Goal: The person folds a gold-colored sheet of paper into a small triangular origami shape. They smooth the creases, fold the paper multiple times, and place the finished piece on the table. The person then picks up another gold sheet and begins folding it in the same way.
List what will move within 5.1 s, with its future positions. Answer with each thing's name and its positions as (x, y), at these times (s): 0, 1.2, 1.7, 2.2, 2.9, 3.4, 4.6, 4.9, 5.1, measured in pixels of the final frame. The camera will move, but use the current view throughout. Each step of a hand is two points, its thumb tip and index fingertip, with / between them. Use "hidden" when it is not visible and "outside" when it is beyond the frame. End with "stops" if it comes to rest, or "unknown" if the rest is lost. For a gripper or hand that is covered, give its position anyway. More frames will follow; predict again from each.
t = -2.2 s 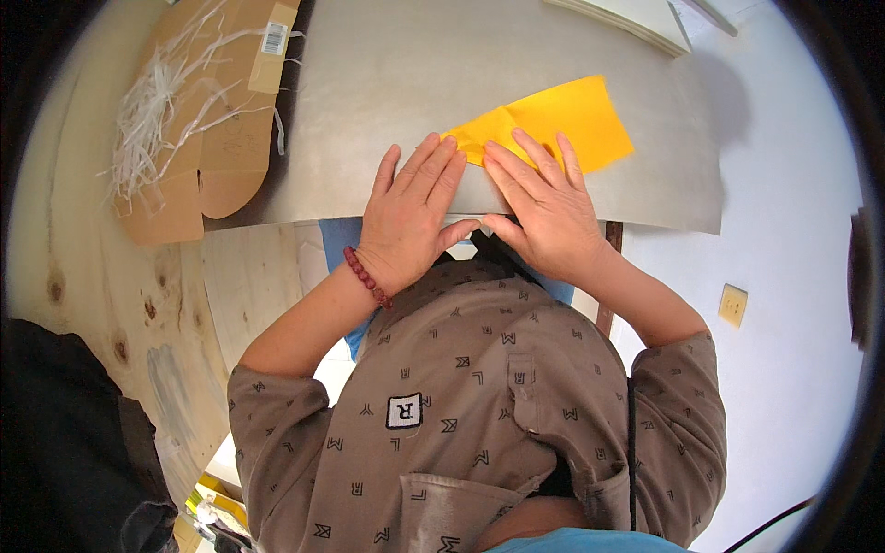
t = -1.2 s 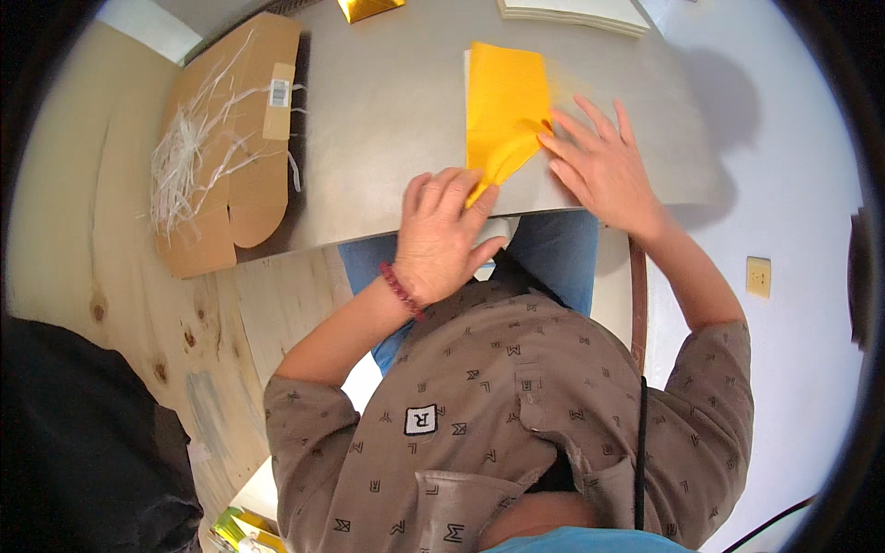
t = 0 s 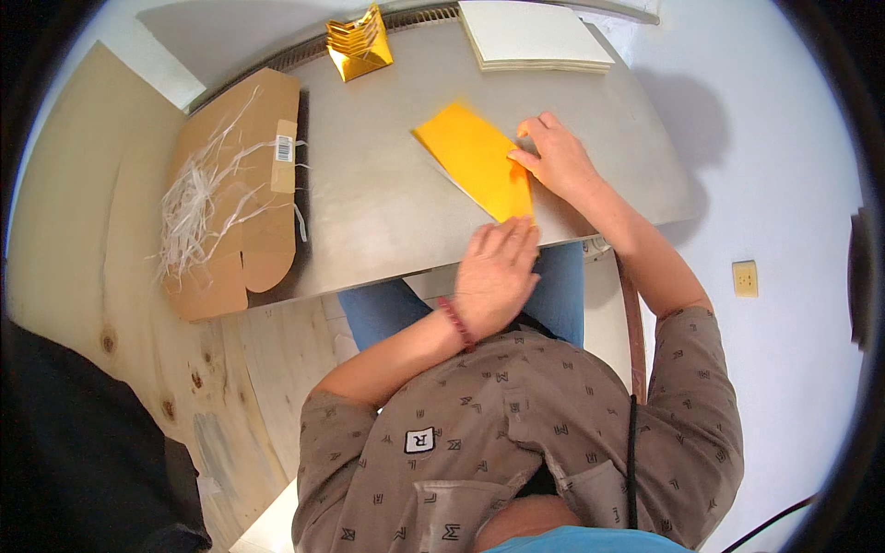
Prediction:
gold foil paper sheet: (484, 163) (497, 203) (493, 202) (501, 187) (496, 190) (498, 193) stops
left hand: (531, 276)/(536, 229) (439, 233)/(444, 211) (448, 257)/(437, 223) (444, 215)/(431, 215) (468, 278)/(473, 231) (469, 291)/(472, 225) (462, 299)/(467, 232) (465, 299)/(462, 229) (462, 301)/(459, 228)
right hand: (514, 152)/(521, 135) (496, 267)/(479, 196) (499, 247)/(493, 214) (506, 212)/(509, 207) (508, 213)/(520, 209) (515, 210)/(524, 208) (514, 211)/(524, 209) (512, 212)/(522, 209) (510, 211)/(516, 205)

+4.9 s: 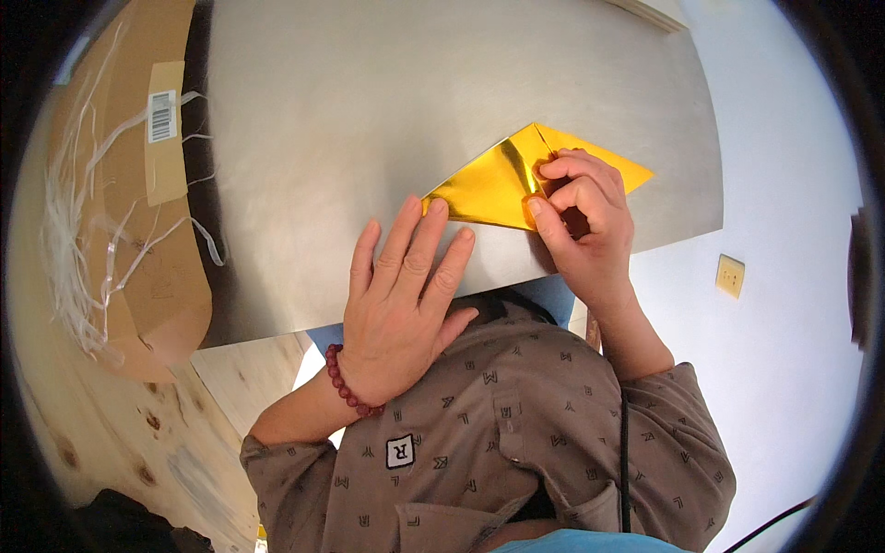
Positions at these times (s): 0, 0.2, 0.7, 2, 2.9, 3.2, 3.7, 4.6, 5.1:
gold foil paper sheet: (528, 173) (529, 176) (530, 176) (516, 177) (511, 178) (508, 176) (508, 177) (499, 175) (502, 171)
left hand: (458, 314)/(468, 231) (455, 315)/(463, 229) (456, 312)/(464, 229) (452, 308)/(461, 233) (450, 309)/(459, 232) (445, 310)/(453, 233) (444, 308)/(451, 228) (482, 301)/(441, 206) (466, 274)/(442, 202)
right hand: (536, 202)/(555, 206) (535, 202)/(548, 200) (548, 205)/(545, 174) (519, 157)/(523, 112) (511, 162)/(523, 116) (509, 161)/(515, 113) (507, 162)/(514, 105) (500, 159)/(502, 148) (497, 165)/(500, 141)

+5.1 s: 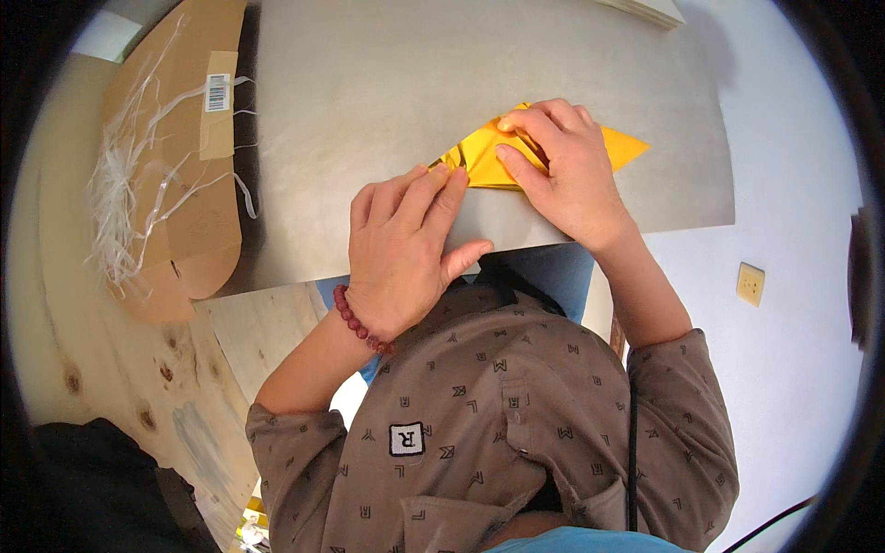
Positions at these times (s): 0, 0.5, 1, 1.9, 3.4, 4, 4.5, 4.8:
gold foil paper sheet: (512, 152) (519, 147) (513, 145) (532, 144) stops
left hand: (479, 245)/(458, 176) (438, 180)/(454, 168) (428, 162)/(484, 130) (432, 160)/(490, 124) (425, 164)/(489, 123) stops
right hand: (509, 148)/(510, 126) (507, 161)/(511, 125) (508, 166)/(510, 123) (463, 233)/(459, 178) (518, 258)/(523, 194) (505, 247)/(512, 181) (520, 252)/(531, 191) (474, 240)/(486, 176)

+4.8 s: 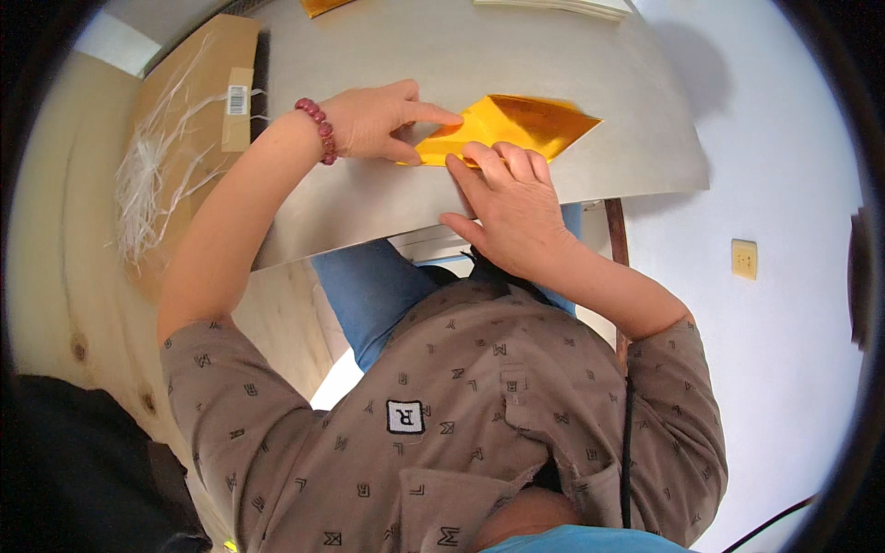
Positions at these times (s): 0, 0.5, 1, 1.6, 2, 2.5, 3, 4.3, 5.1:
gold foil paper sheet: (498, 130) (497, 136) (489, 134) (490, 142) (490, 145) (489, 145) (498, 149) (495, 137) (488, 143)
left hand: (406, 156)/(456, 123) (405, 159)/(455, 123) (406, 158)/(456, 121) (410, 185)/(408, 168) (411, 175)/(389, 171) (423, 181)/(427, 158) (456, 240)/(470, 175) (482, 165)/(477, 136) (449, 184)/(449, 141)
right hand: (451, 219)/(456, 160) (522, 185)/(525, 125) (506, 159)/(503, 135) (496, 191)/(507, 185) (495, 177)/(516, 177) (499, 175)/(507, 140) (568, 162)/(601, 102) (528, 122)/(519, 104) (501, 134)/(488, 107)

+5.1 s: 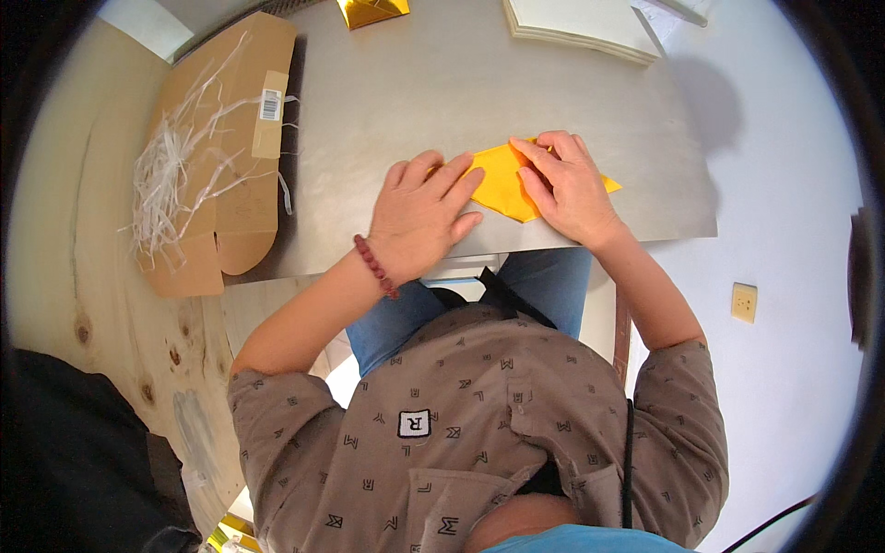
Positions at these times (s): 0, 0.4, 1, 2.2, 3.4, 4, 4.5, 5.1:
left hand: (473, 217)/(478, 175) (405, 234)/(405, 189) (514, 216)/(502, 171) (517, 210)/(498, 154) (513, 210)/(494, 153) (497, 253)/(494, 202) (498, 263)/(499, 227) (512, 276)/(518, 237)
right hand: (527, 172)/(517, 144) (529, 172)/(518, 145) (533, 172)/(521, 143) (533, 165)/(527, 136) (546, 236)/(538, 198) (555, 216)/(551, 202) (528, 162)/(537, 112) (525, 160)/(530, 117)

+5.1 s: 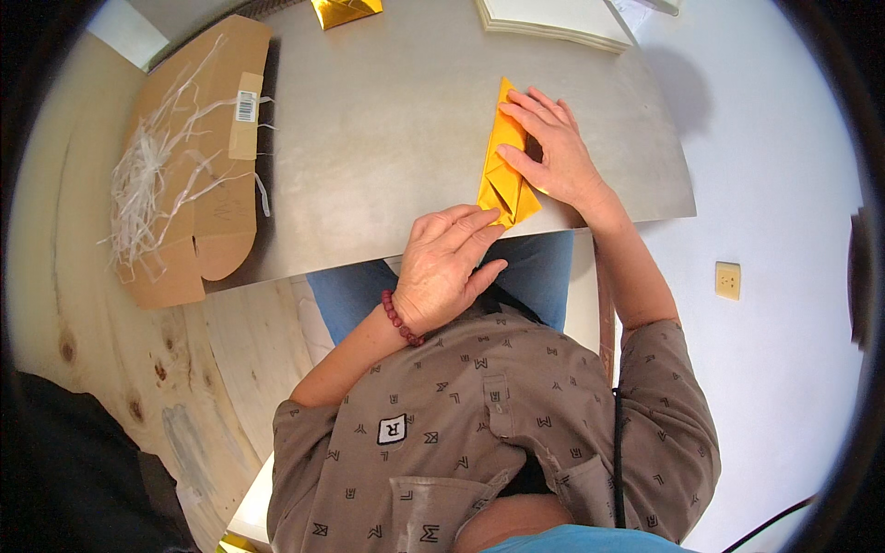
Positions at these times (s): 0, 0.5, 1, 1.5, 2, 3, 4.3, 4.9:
gold foil paper sheet: (503, 169) (506, 169) (503, 173) (501, 168) (500, 166) (502, 180) (502, 170) (508, 189)
left hand: (495, 266)/(499, 226) (495, 267)/(499, 226) (481, 155)/(489, 137) (480, 161)/(489, 144) (479, 160)/(488, 145) (485, 188)/(484, 157) (493, 199)/(486, 155) (495, 225)/(471, 172)
right hand: (502, 150)/(505, 107) (501, 151)/(504, 109) (497, 150)/(503, 106) (523, 128)/(529, 96) (522, 147)/(515, 115) (526, 250)/(514, 223) (549, 229)/(559, 228) (521, 246)/(512, 234)

